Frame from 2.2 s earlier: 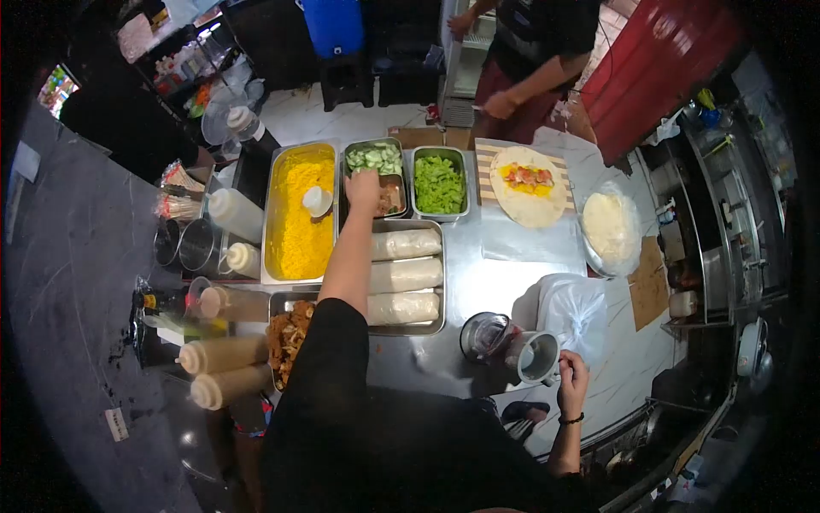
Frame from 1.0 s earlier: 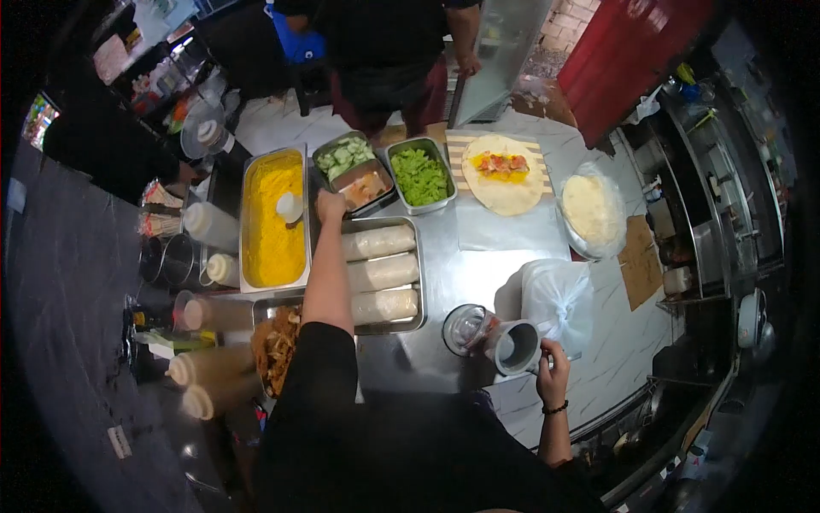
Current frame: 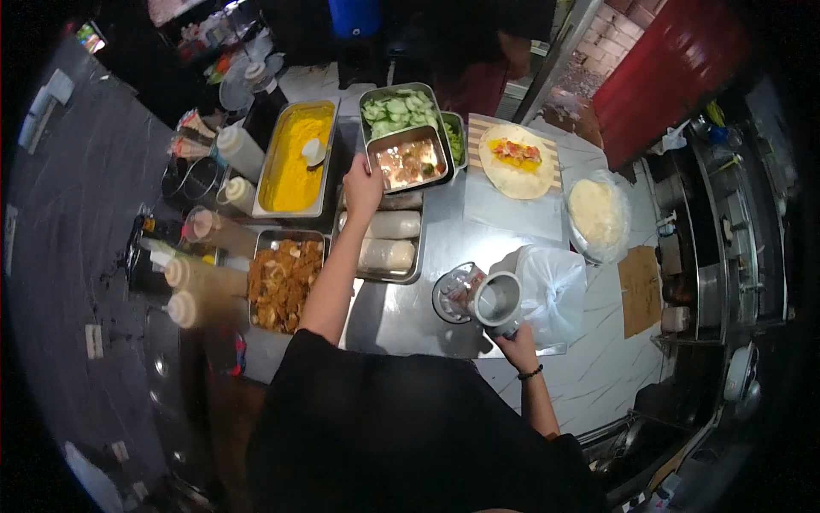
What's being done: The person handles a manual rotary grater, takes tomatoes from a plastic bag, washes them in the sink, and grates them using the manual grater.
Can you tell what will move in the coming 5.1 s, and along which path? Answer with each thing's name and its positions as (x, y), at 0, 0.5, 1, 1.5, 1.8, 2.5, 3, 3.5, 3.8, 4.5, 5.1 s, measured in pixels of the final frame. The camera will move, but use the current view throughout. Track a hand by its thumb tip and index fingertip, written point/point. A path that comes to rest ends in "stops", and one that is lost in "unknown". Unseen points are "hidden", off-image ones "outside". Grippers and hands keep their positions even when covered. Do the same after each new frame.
steel pan of cucumber slices with nested tomato tray: (405, 136) (383, 301) (389, 346) (389, 316) stops
gray manual rotary grater: (480, 298) (482, 292) (478, 307) (482, 326) (486, 329) (485, 326) (485, 326) (485, 326) (485, 326) (479, 329) (480, 333)
left hand: (374, 163)/(366, 167) (361, 336)/(354, 345) (386, 377)/(383, 386) (408, 342)/(403, 352) (414, 345)/(412, 350) (384, 387)/(375, 383) (359, 399)/(358, 397) (354, 392)/(354, 388) (348, 379)/(350, 373) (391, 388)/(388, 381) (371, 390)/(369, 381)
right hand: (494, 333)/(500, 314) (488, 326)/(485, 314) (489, 335)/(484, 319) (494, 340)/(493, 326) (499, 338)/(498, 309) (581, 336)/(588, 330) (479, 407)/(475, 406) (465, 414)/(461, 419) (462, 423)/(469, 420) (514, 354)/(518, 337) (512, 358)/(515, 353)

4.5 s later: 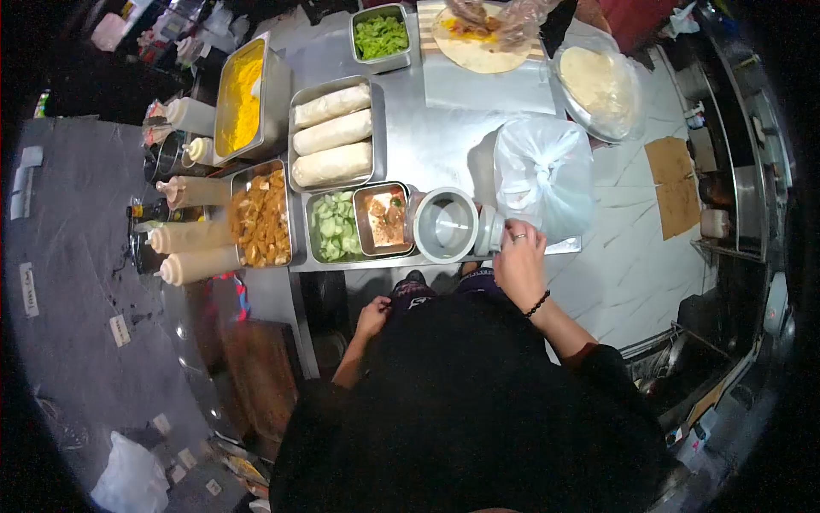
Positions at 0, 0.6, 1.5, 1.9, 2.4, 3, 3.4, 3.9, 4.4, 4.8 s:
gray manual rotary grater: (448, 224) (456, 230) (452, 222) (447, 223) (447, 222) (471, 221) (461, 222) stops
left hand: (389, 306)/(387, 298) (371, 311)/(370, 302) (365, 287)/(365, 277) (419, 250)/(413, 183) (432, 246)/(425, 193) (441, 235)/(441, 186) (435, 242)/(435, 182) (412, 266)/(386, 193) (335, 239)/(314, 223) (370, 293)/(351, 276)
right hand: (501, 253)/(503, 231) (502, 259)/(504, 252) (526, 162)/(520, 139) (480, 197)/(475, 144) (431, 247)/(412, 182) (440, 259)/(424, 174) (437, 259)/(414, 179) (526, 231)/(568, 163) (603, 255)/(608, 256) (533, 301)/(538, 296)

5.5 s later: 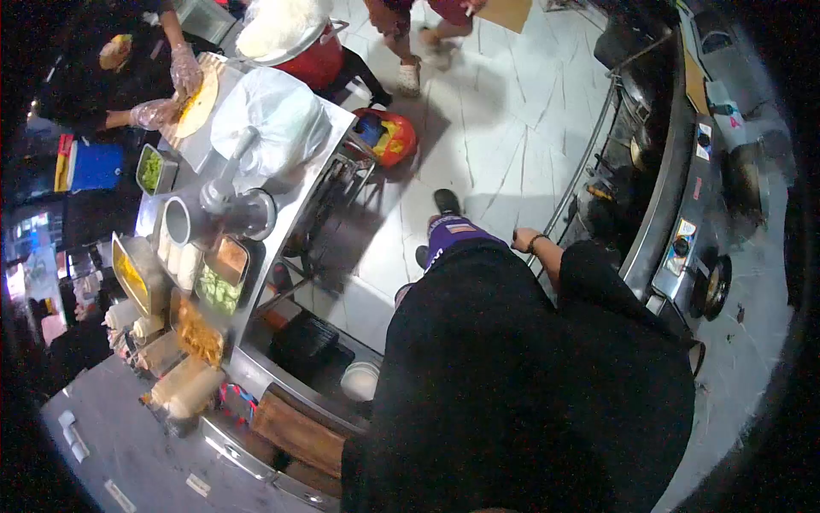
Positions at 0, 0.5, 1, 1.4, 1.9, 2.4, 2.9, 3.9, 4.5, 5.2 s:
yellow plastic bag of tomatoes: (388, 139) (388, 139) (388, 139) (388, 139) (388, 139) (388, 139) (388, 139) (388, 139) (423, 135) (434, 201)
left hand: (390, 361)/(387, 348) (359, 289)/(345, 274) (458, 303)/(456, 306) (426, 271)/(418, 272) (443, 296)/(436, 298) (447, 280)/(440, 281) (460, 294)/(454, 297) (445, 249)/(435, 249) (480, 186)/(469, 179) (464, 226)/(454, 227)
right hand: (510, 244)/(515, 239) (501, 174)/(502, 169) (537, 134)/(537, 130) (504, 142)/(501, 137) (538, 144)/(536, 138) (515, 137)/(514, 133) (525, 146)/(522, 140) (458, 117)/(452, 88) (417, 99)/(421, 95) (429, 171)/(421, 176)

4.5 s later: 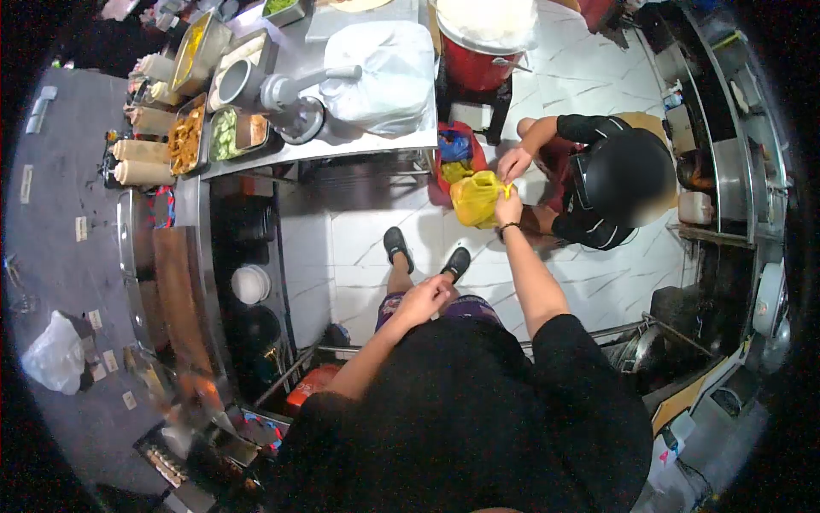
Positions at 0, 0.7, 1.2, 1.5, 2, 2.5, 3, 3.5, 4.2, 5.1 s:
yellow plastic bag of tomatoes: (478, 200) (334, 306) (147, 383) (129, 353) (122, 301) (125, 297) (126, 300) (137, 302) (119, 305) hidden
orange tomato: hidden hidden hidden hidden hidden hidden hidden hidden (143, 306) (589, 372)
greenish-yellow tomato: hidden hidden hidden hidden (130, 283) hidden hidden hidden (146, 287) (556, 331)
left hand: (448, 291)/(449, 279) (382, 320)/(377, 313) (206, 401)/(183, 369) (145, 360)/(132, 349) (143, 321)/(137, 321) (144, 317)/(137, 311) (144, 320)/(137, 311) (151, 321)/(145, 314) (131, 302)/(130, 281) (565, 346)/(577, 331)
right hand: (498, 183)/(505, 182) (399, 273)/(392, 267) (210, 380)/(207, 356) (124, 333)/(126, 309) (127, 260)/(125, 250) (166, 291)/(165, 287) (159, 305)/(156, 300) (168, 283)/(170, 277) (130, 285)/(138, 282) (598, 378)/(600, 357)

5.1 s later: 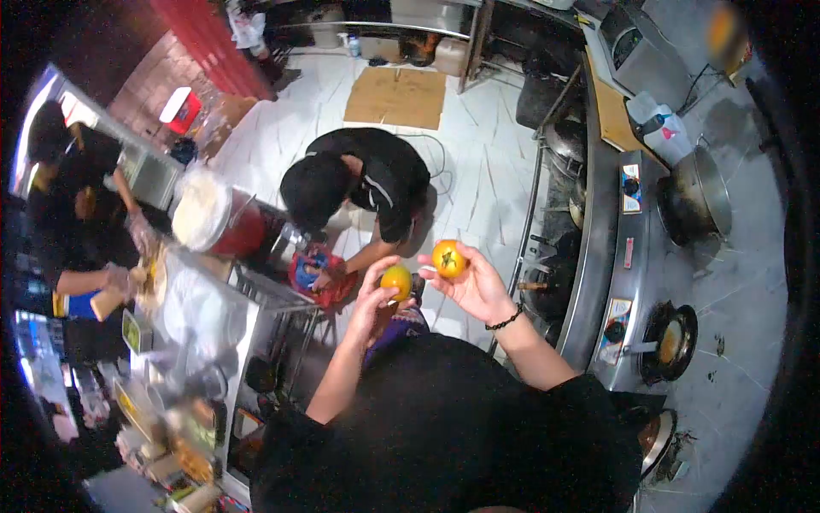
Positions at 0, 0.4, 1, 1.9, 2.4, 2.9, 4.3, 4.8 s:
orange tomato: (448, 258) (498, 104) (465, 18) outside outside outside stops
greenish-yellow tomato: (396, 282) (466, 113) (461, 51) outside outside outside outside hidden
left hand: (396, 284)/(398, 263) (485, 110)/(481, 98) (458, 34)/(461, 37) outside outside outside outside outside
right hand: (458, 248)/(439, 241) (500, 96)/(498, 94) (465, 24)/(460, 11) outside outside outside outside outside

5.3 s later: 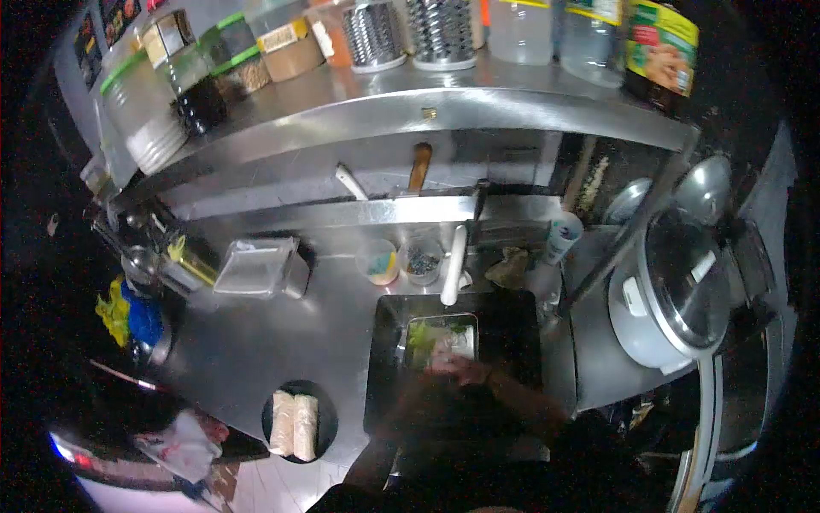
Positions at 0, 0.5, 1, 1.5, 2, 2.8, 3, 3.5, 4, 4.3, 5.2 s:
orange tomato: (463, 360) (474, 387) (528, 483) outside outside hidden hidden hidden hidden hidden hidden
greenish-yellow tomato: hidden hidden (393, 384) (432, 400) outside hidden hidden hidden hidden hidden hidden
left hand: (436, 367)/(446, 371) (408, 366)/(413, 371) (406, 369)/(409, 369) (432, 405)/(430, 399) (610, 487)/(606, 487) unknown
right hand: (442, 357)/(434, 348) (469, 392)/(478, 376) (483, 431)/(506, 400) outside outside unknown

